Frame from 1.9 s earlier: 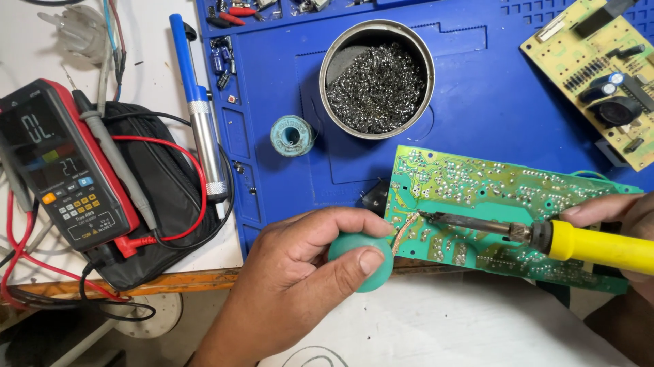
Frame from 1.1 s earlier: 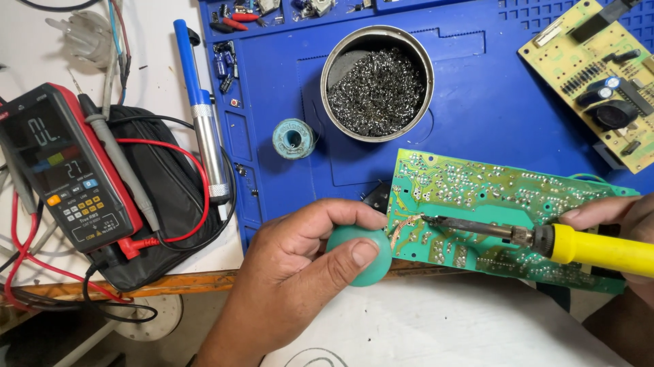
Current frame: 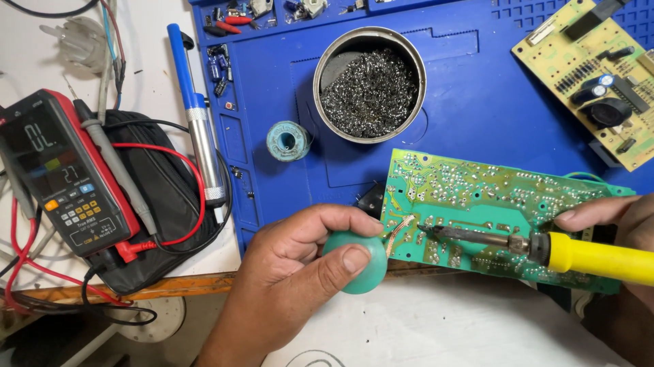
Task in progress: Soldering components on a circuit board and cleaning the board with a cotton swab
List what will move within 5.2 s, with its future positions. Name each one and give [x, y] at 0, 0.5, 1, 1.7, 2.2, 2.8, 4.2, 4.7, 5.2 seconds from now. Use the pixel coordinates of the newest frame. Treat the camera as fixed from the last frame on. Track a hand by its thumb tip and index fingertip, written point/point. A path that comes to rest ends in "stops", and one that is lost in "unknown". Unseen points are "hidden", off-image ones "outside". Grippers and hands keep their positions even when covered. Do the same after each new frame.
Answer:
yellow-handled soldering iron: [558, 252] [558, 252] [551, 254] [550, 254] [567, 255] [574, 242] hidden hidden hidden
green desoldering wick spool: [355, 262] [359, 267] [356, 267] [349, 264] [347, 263] [334, 262] hidden [285, 200] [285, 200]
green circuit board with display: [504, 221] [503, 222] [501, 224] [503, 224] [503, 223] [501, 225] [520, 214] stops
left hand: [362, 254]/[375, 232] [367, 259]/[380, 240] [363, 258]/[377, 239] [360, 257]/[369, 237] [355, 257]/[367, 235] [338, 263]/[346, 230] unknown
right hand: [567, 277]/[620, 262] [621, 250]/[621, 263] [608, 261]/[633, 286] [612, 255]/[627, 279] [611, 245]/[627, 260] [626, 247]/[614, 253] unknown

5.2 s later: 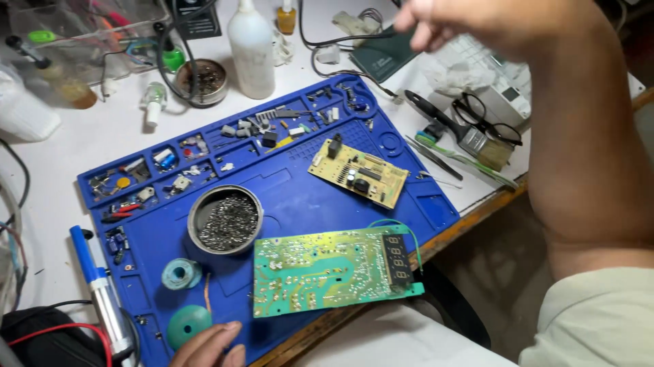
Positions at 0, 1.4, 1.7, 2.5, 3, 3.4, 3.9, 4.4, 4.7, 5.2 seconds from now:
green circuit board with display: [335, 270] [335, 270] [335, 270] [335, 270] [320, 274] [316, 277] stops
cotton swab: [439, 180] [443, 168] [448, 207] [372, 250] [307, 286] [297, 285] [295, 287] [289, 302] [300, 279] [299, 297]
left hand: [238, 345]/[237, 325] [243, 343]/[240, 323] [243, 338]/[242, 319] [298, 318]/[249, 287] [282, 324]/[258, 299] stops

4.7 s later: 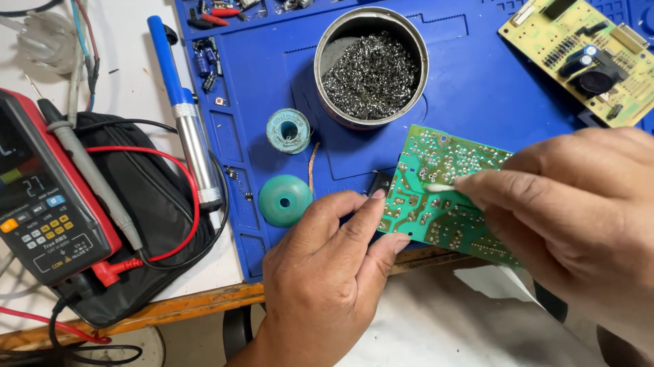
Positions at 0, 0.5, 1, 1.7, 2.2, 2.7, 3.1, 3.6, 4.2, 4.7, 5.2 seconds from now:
green circuit board with display: [472, 200] [472, 197] [470, 198] [468, 199] [467, 200] [472, 208] [470, 207] [472, 208] [497, 207] [518, 215] [523, 217]
cotton swab: [450, 188] [442, 212] [441, 186] [447, 175] [446, 194] [464, 171] [461, 181] [466, 179] [515, 190] hidden hidden
right hand: [471, 213]/[454, 190] [471, 211]/[456, 198] [464, 192]/[460, 181] [467, 177]/[465, 172] [469, 195]/[464, 189] [489, 172]/[486, 173] [480, 183]/[480, 178] [484, 180]/[484, 176] [547, 198]/[530, 171] unknown

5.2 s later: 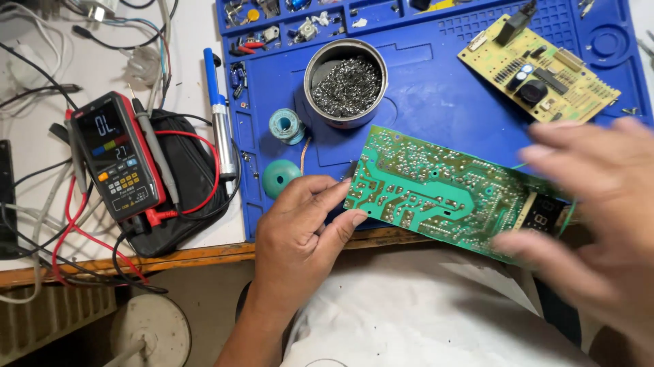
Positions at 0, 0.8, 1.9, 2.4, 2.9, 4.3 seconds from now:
green circuit board with display: [457, 195] hidden [608, 144] [616, 164] [621, 170] [609, 177]
black relay: [349, 171] [346, 180] [325, 178] [375, 177] [563, 146] [542, 119]
left hand: [358, 215]/[349, 182] [337, 202]/[341, 163] [333, 188]/[334, 154] [381, 188]/[372, 161] [535, 165]/[563, 114] [528, 136]/[543, 95]

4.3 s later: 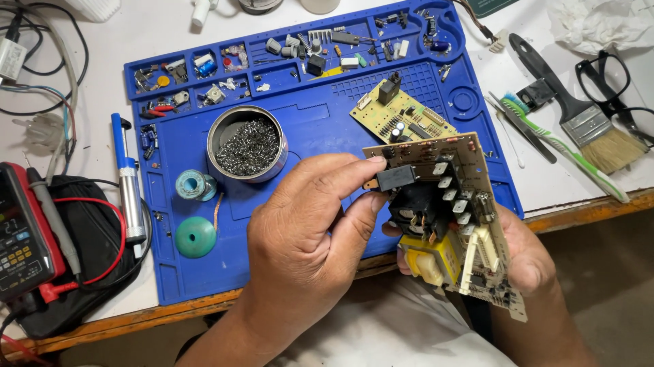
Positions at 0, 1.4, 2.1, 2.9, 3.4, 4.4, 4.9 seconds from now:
green circuit board with display: [450, 222] [452, 233] [450, 226] [466, 211] [453, 214] [465, 264] [473, 259]
black relay: [394, 178] [406, 196] [411, 190] [397, 182] [393, 167] [456, 283] [468, 282]
left hand: [375, 197]/[378, 165] [379, 208]/[388, 181] [361, 195]/[389, 178] [371, 185]/[373, 177] [367, 185]/[367, 171] [446, 309]/[437, 223] [470, 299]/[456, 239]
right hand: [523, 275]/[412, 190] [522, 288]/[417, 204] [508, 276]/[409, 200] [430, 189]/[395, 164] [461, 219]/[403, 174] [507, 279]/[442, 215] [523, 319]/[486, 213]

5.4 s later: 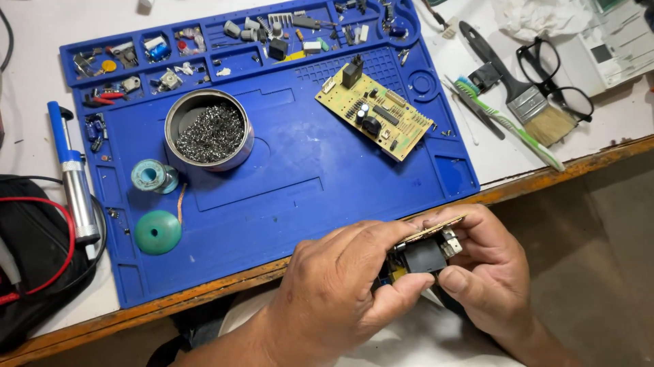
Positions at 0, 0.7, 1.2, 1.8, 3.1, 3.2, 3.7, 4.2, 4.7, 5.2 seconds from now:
green circuit board with display: [424, 245] [395, 254] [400, 256] [403, 263] [387, 264] [384, 263] [393, 280] [385, 244] [376, 236] [374, 237]
black relay: [424, 256] [389, 262] [393, 271] [398, 280] [382, 277] [379, 271] [366, 285] hidden hidden hidden
left hand: [423, 274]/[412, 227] [393, 289]/[376, 234] [403, 296]/[377, 246] [407, 296]/[377, 263] [383, 301]/[364, 245] [380, 299]/[360, 241] [362, 312]/[342, 240] [314, 253]/[321, 243] [306, 245]/[312, 218] [305, 246]/[312, 216]
right hand: [448, 272]/[433, 224] [424, 275]/[411, 231] [428, 284]/[408, 228] [425, 284]/[403, 249] [448, 289]/[375, 240] [453, 286]/[378, 277] [455, 305]/[391, 305] [392, 315]/[374, 243] [373, 299]/[369, 240] [373, 301]/[367, 238]

